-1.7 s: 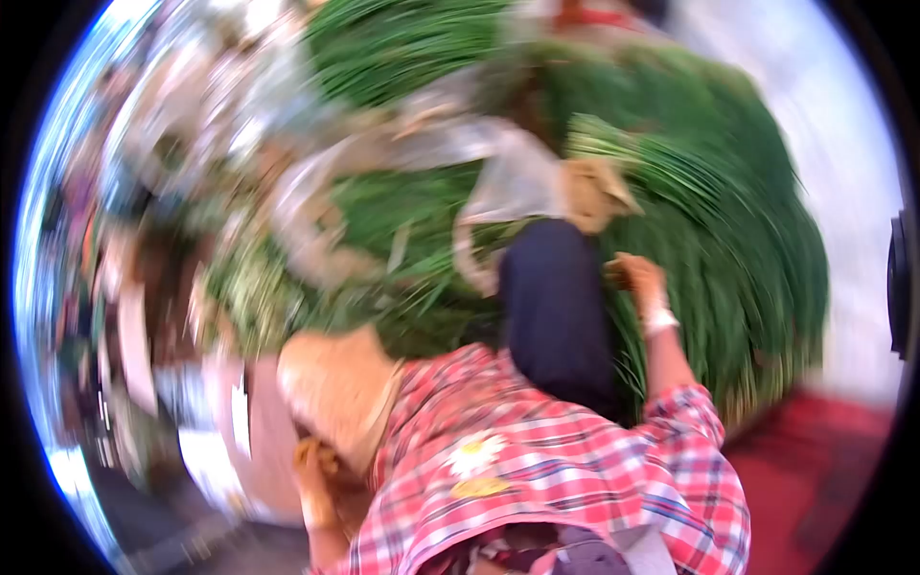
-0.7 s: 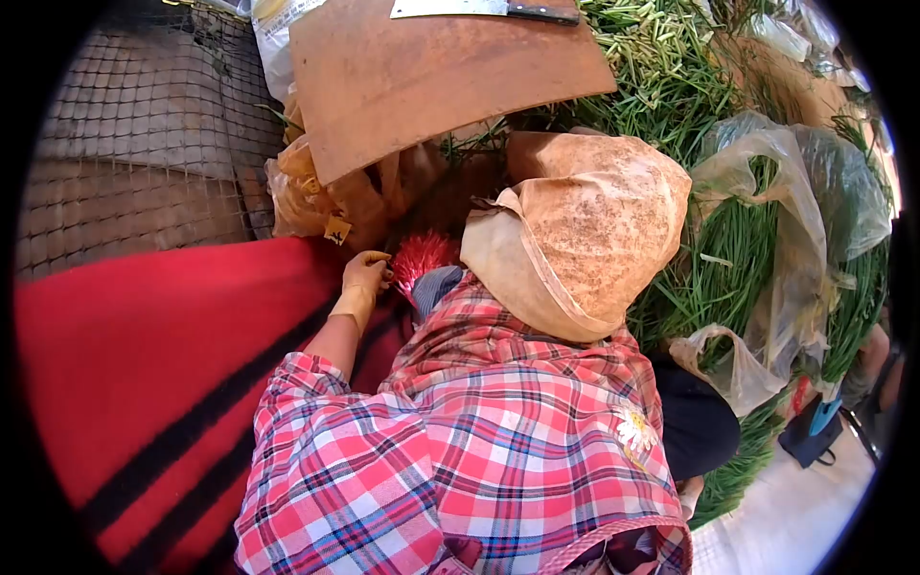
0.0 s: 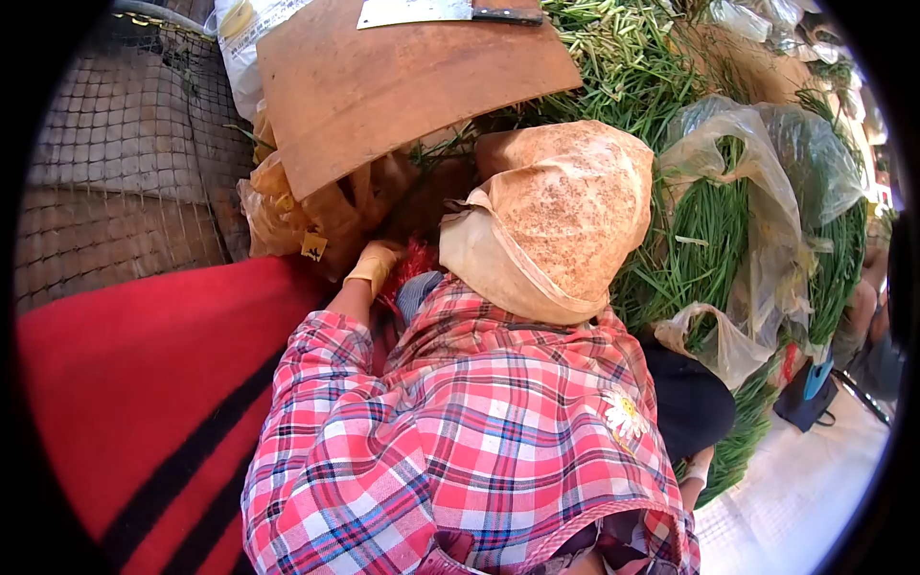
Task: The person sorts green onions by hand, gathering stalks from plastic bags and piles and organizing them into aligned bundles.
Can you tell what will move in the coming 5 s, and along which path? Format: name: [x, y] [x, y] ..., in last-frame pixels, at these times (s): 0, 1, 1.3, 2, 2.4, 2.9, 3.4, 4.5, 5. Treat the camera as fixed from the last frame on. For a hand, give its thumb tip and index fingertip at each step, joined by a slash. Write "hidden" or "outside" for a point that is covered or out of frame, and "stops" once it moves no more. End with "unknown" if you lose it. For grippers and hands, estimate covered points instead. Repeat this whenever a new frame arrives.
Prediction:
red tying string: hidden [500, 73] [473, 59] [438, 43] stops
bunch of loose green onions: [707, 241] [707, 241] [707, 241] [707, 241] [707, 241] [707, 241] [703, 254] [740, 292] [702, 295]
left hand: [400, 250]/[400, 250] [482, 28]/[479, 34] outside outside [712, 299]/[711, 291] [681, 323]/[681, 316] [619, 350]/[621, 344] [661, 331]/[652, 296] [694, 301]/[687, 297]
right hand: [702, 428]/[696, 430] [721, 417]/[715, 419] [701, 444]/[698, 446] [673, 339]/[670, 338] [679, 340]/[701, 319] [662, 342]/[682, 322] [663, 343]/[675, 329] [690, 364]/[685, 353] [678, 355]/[665, 359]

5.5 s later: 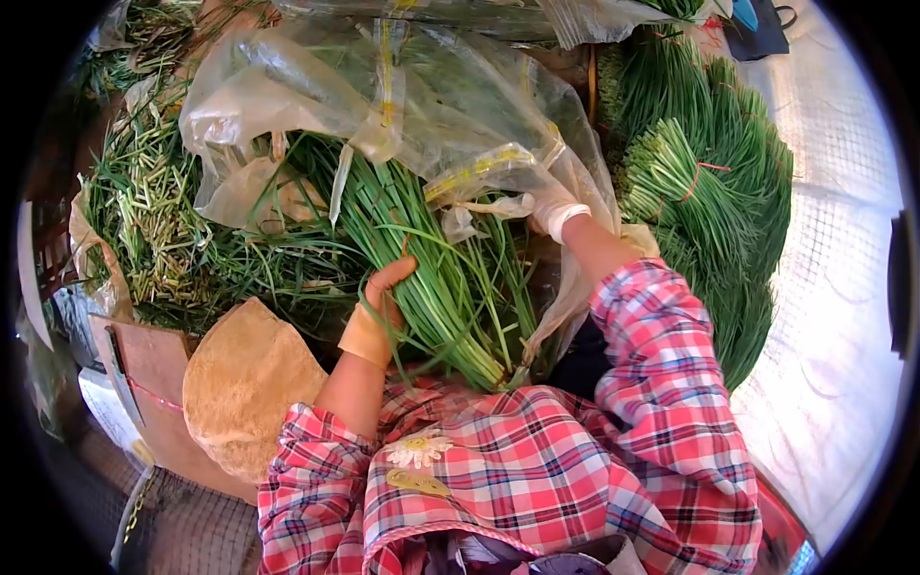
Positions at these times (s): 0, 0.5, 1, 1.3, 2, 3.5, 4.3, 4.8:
bunch of loose green onions: [414, 259] [400, 322] [263, 459] [234, 462] [254, 453] hidden [155, 332] [157, 301]
clear plastic bag: [438, 129] [507, 302] stops
left hand: [405, 263]/[423, 246] [365, 300]/[404, 279] [246, 557]/[264, 463] [238, 557]/[226, 493] [228, 535]/[217, 474] outside unknown
right hand: [521, 202]/[518, 193] [439, 342]/[426, 328] [341, 542]/[335, 478] outside [168, 470]/[123, 457] outside unknown

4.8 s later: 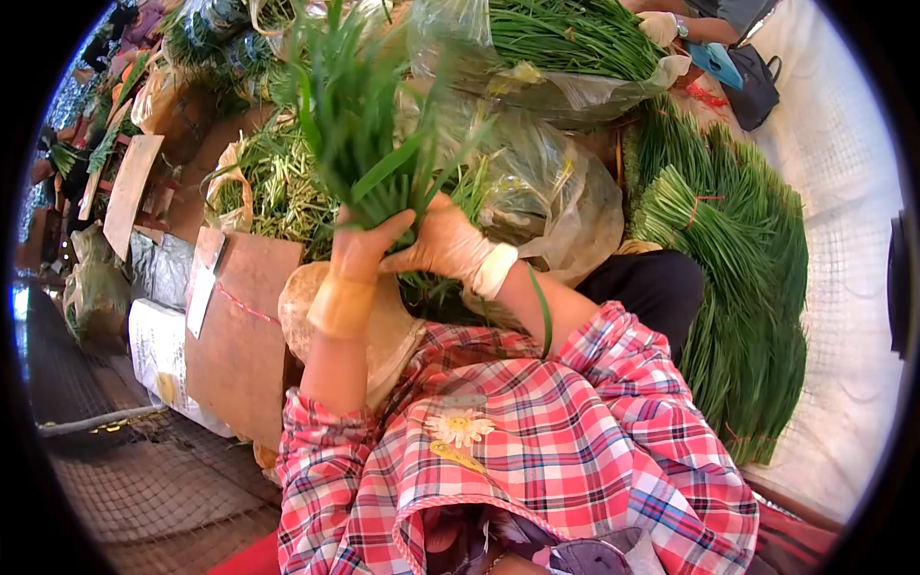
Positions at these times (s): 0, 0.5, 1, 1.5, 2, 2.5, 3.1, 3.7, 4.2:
bunch of loose green onions: [374, 144] [259, 150] [379, 282] [356, 222] [386, 245] [414, 290] [424, 274] [447, 260] [440, 250]
left hand: [411, 218]/[393, 181] [319, 285]/[365, 275] [328, 264]/[401, 244] [351, 286]/[370, 251] [348, 293]/[364, 270] [397, 276]/[434, 280] [405, 270]/[433, 280] [443, 293]/[464, 284] [431, 290]/[442, 275]
right hand: [384, 274]/[381, 179] [326, 220]/[317, 161] [455, 395]/[383, 381] [417, 143]/[392, 150] [453, 159]/[411, 170] [495, 219]/[487, 252] [469, 199]/[459, 212] [494, 167]/[496, 181] [515, 224]/[488, 234]

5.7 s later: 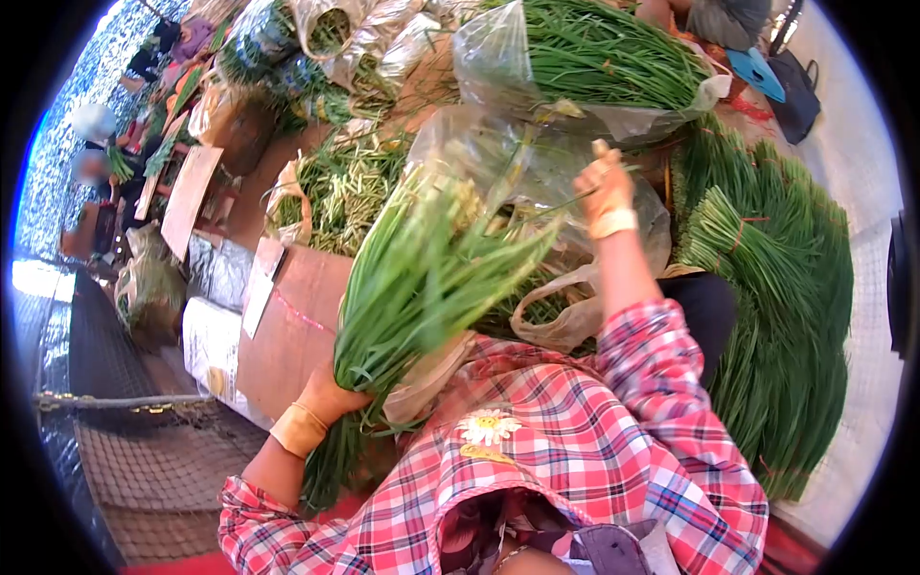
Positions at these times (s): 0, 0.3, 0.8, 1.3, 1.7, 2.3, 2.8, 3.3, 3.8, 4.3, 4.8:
bunch of loose green onions: [410, 302] [416, 325] [391, 322] [394, 324] [392, 329] [400, 338] [408, 348] [405, 371] [407, 375] [410, 331] [409, 334]
left hand: [382, 390]/[375, 348] [387, 396]/[381, 356] [382, 391]/[385, 362] [385, 397]/[386, 370] [392, 392]/[384, 367] [381, 413]/[367, 380] [366, 416]/[357, 382] [338, 425]/[341, 384] [333, 393]/[347, 363] [366, 401]/[361, 370] [393, 405]/[401, 384]
right hand: [616, 147]/[591, 142] [681, 91]/[661, 87] [428, 272]/[422, 227] [482, 167]/[479, 163] [416, 288]/[425, 256] [537, 133]/[536, 139] [435, 227]/[437, 217] [450, 264]/[458, 246] [440, 323]/[429, 319] [497, 263]/[495, 237] [555, 186]/[556, 190]

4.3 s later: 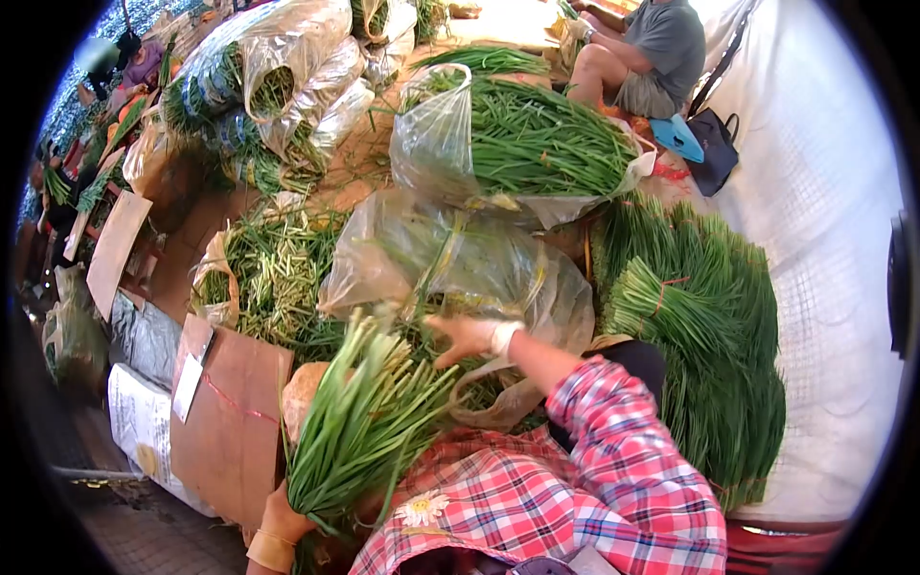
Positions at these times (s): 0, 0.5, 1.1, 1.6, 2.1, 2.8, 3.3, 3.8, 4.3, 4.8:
bunch of loose green onions: [359, 431] [353, 430] [342, 425] [343, 426] [343, 421] [329, 423] [338, 420] [328, 424] [335, 426] [336, 430]
left hand: [327, 502]/[315, 472] [348, 499]/[351, 479] [350, 503]/[351, 481] [360, 499]/[358, 477] [362, 499]/[361, 476] [345, 495]/[344, 476] [350, 494]/[349, 475] [350, 492]/[349, 473] [346, 494]/[343, 476] [343, 496]/[333, 475]
right hand: [437, 360]/[431, 332] [490, 281]/[490, 284] [457, 324]/[453, 318] [362, 343]/[359, 346] [441, 285]/[445, 274] [351, 365]/[357, 373] [432, 332]/[439, 316] [330, 386]/[337, 371] [390, 319]/[389, 317] [323, 377]/[336, 378]

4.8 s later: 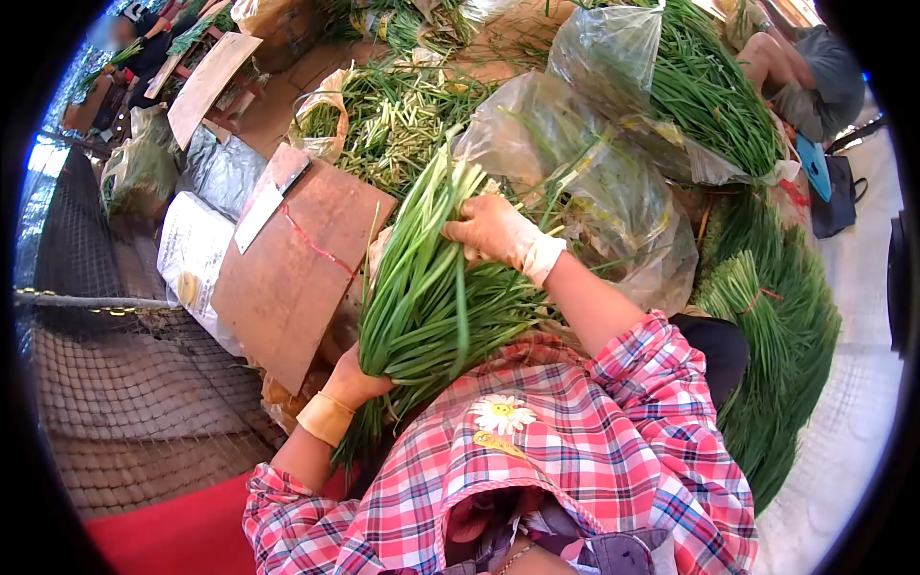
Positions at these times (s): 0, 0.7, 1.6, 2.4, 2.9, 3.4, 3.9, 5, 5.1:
left hand: [403, 370]/[401, 343] [406, 374]/[409, 353] [369, 383]/[369, 351] [378, 385]/[379, 352] [382, 389]/[378, 356] [378, 392]/[373, 347] stops
right hand: [441, 230]/[453, 236] [547, 218]/[561, 212] [468, 265]/[476, 222] [501, 165]/[498, 163] [531, 196]/[543, 190] [476, 206]/[484, 193] [550, 161]/[539, 151] [483, 236]/[483, 226] [514, 187]/[518, 180]

